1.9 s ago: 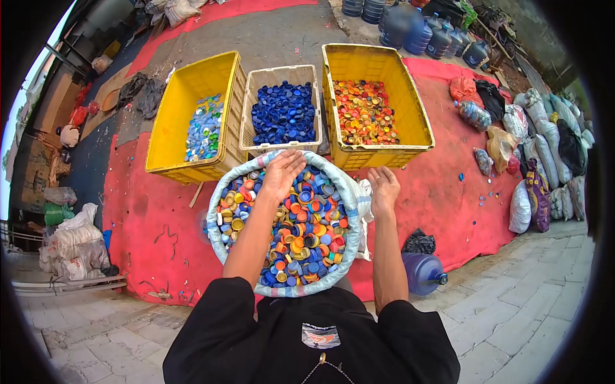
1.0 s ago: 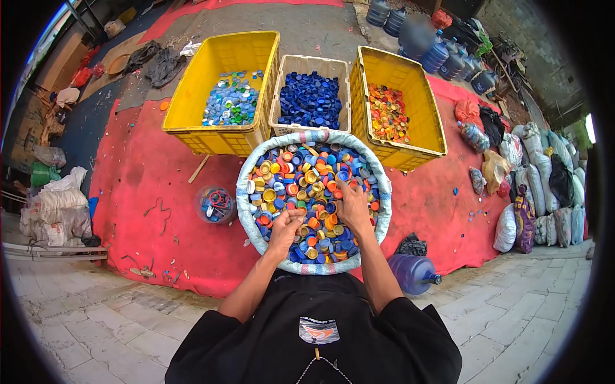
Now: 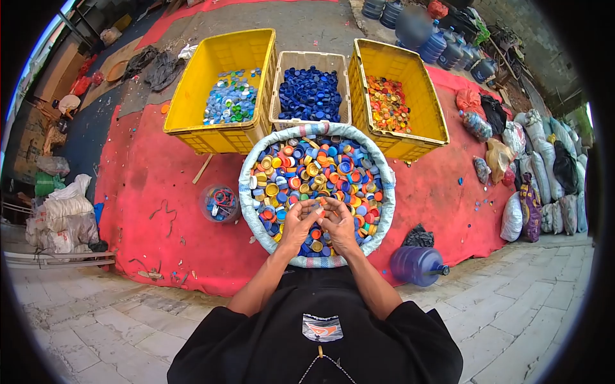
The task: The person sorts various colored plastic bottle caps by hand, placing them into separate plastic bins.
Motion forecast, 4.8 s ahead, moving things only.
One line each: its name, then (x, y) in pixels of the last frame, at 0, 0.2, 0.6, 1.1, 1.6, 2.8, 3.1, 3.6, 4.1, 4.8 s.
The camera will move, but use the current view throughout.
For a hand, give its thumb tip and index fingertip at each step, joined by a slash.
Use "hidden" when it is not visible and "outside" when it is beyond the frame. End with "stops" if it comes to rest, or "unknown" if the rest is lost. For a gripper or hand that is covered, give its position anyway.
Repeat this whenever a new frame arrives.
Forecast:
handful of orange bottle caps: (327, 215) (332, 222) (346, 225) (346, 227) hidden (346, 231) (350, 234) (349, 234) hidden hidden
left hand: (320, 210)/(316, 203) (309, 202)/(303, 196) (307, 234)/(316, 213) (311, 235)/(327, 223) (316, 230)/(315, 205) (322, 215)/(316, 198) (323, 212)/(318, 199) (324, 208)/(320, 202) (305, 208)/(305, 206) (296, 210)/(296, 207)
right hand: (320, 218)/(325, 200) (343, 212)/(334, 203) (357, 212)/(350, 206) (352, 213)/(346, 206) (316, 229)/(322, 216) (347, 222)/(340, 211) (351, 225)/(345, 214) (349, 224)/(345, 213) (335, 212)/(336, 210) (325, 201)/(333, 203)

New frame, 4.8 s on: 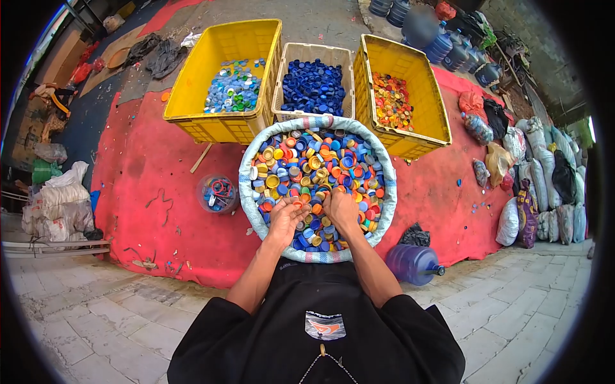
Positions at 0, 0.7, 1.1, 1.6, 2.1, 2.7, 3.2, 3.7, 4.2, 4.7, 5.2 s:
handful of orange bottle caps: hidden hidden (365, 215) (401, 198) hidden hidden hidden hidden hidden hidden hidden
few red-orange bottle caps: (297, 204) (326, 204) (341, 201) (382, 179) hidden hidden hidden hidden hidden hidden hidden
handful of orange and yellow bottle caps: hidden hidden hidden hidden hidden hidden hidden hidden (362, 223) (346, 209) (345, 207)
few orange bottle caps: hidden hidden hidden hidden hidden hidden hidden hidden (319, 208) (285, 210) (264, 227)
left hand: (297, 203)/(298, 200) (322, 198)/(324, 197) (338, 199)/(339, 195) (380, 180)/(386, 168) (384, 102)/(373, 93) (311, 201)/(307, 194) (299, 215)/(296, 208) (312, 216)/(311, 195) (319, 213)/(323, 195) (279, 194)/(286, 188) (269, 210)/(268, 208)
right hand: (327, 195)/(334, 198) (334, 205)/(334, 206) (374, 218)/(364, 195) (403, 203)/(401, 186) (424, 130)/(426, 127) (363, 205)/(365, 193) (339, 210)/(341, 197) (345, 202)/(354, 189) (369, 216)/(363, 208) (332, 204)/(335, 201) (307, 196)/(309, 189)

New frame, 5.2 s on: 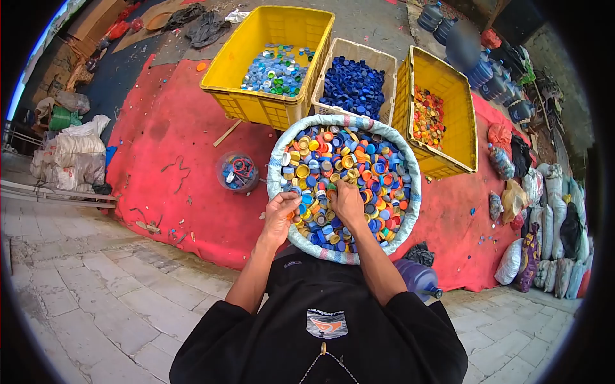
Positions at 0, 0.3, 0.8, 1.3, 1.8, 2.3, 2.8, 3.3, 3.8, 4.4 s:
handful of orange and yellow bottle caps: (371, 212) (371, 211) (370, 209) (373, 216) (395, 213) (455, 167) hidden hidden hidden hidden
few orange bottle caps: (289, 215) (296, 211) (307, 203) (317, 196) (364, 204) (443, 148) hidden hidden hidden hidden
left hand: (298, 200)/(296, 197) (315, 210)/(321, 198) (314, 207)/(323, 201) (329, 204)/(333, 190) (366, 193)/(376, 192) (445, 137)/(447, 139) (386, 145)/(387, 140) (334, 200)/(333, 203) (310, 198)/(310, 200) (334, 196)/(328, 188)
right hand: (336, 193)/(338, 186) (340, 193)/(342, 185) (362, 203)/(363, 195) (372, 209)/(368, 202) (402, 222)/(398, 200) (452, 172)/(454, 157) (435, 186)/(440, 178) (377, 215)/(381, 204) (360, 220)/(369, 204) (359, 221)/(368, 204)

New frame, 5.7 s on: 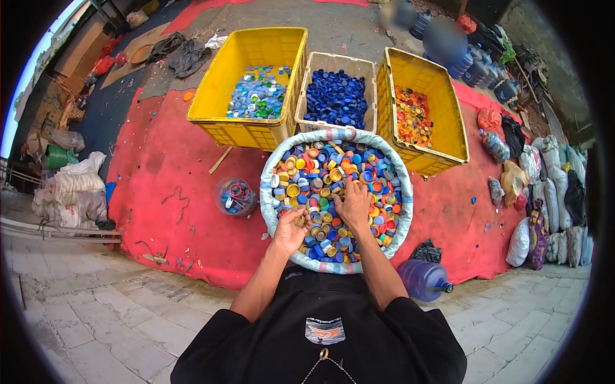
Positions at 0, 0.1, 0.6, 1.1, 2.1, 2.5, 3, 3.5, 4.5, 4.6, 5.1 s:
handful of gold bottle caps: (301, 221) (298, 225) (306, 225) (341, 218) (374, 227) (381, 232) (363, 217) (376, 215) (400, 211) (422, 179) hidden
few gold bottle caps: hidden hidden hidden hidden hidden hidden (315, 197) (295, 223) (372, 188) (399, 166) hidden
left hand: (301, 210)/(303, 206) (298, 213)/(300, 211) (309, 211)/(312, 209) (340, 211)/(339, 212) (338, 203)/(334, 192) (347, 196)/(342, 190) (313, 186)/(316, 182) (294, 214)/(299, 209) (376, 182)/(380, 179) (401, 157)/(403, 156) (349, 165)/(349, 162)
right hand: (337, 197)/(347, 181) (335, 196)/(345, 179) (338, 198)/(350, 179) (341, 227)/(352, 204) (387, 221)/(380, 214) (390, 224)/(386, 219) (351, 212)/(358, 207) (327, 198)/(332, 188) (404, 209)/(400, 200) (424, 179)/(422, 175) (411, 192)/(418, 178)

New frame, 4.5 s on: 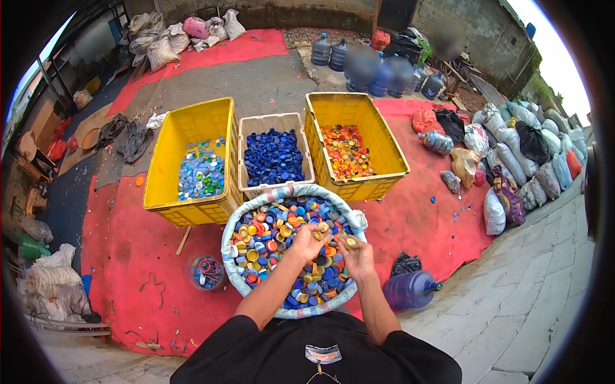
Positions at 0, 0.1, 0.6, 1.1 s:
handful of gold bottle caps: (351, 243) (361, 209) hidden hidden
few gold bottle caps: (319, 232) (337, 205) hidden hidden
left hand: (320, 227)/(324, 222) (337, 197)/(338, 195) (291, 220)/(291, 217) (304, 269)/(297, 266)
right hand: (353, 241)/(348, 234) (363, 208)/(361, 206) (356, 223)/(358, 209) (329, 243)/(317, 230)

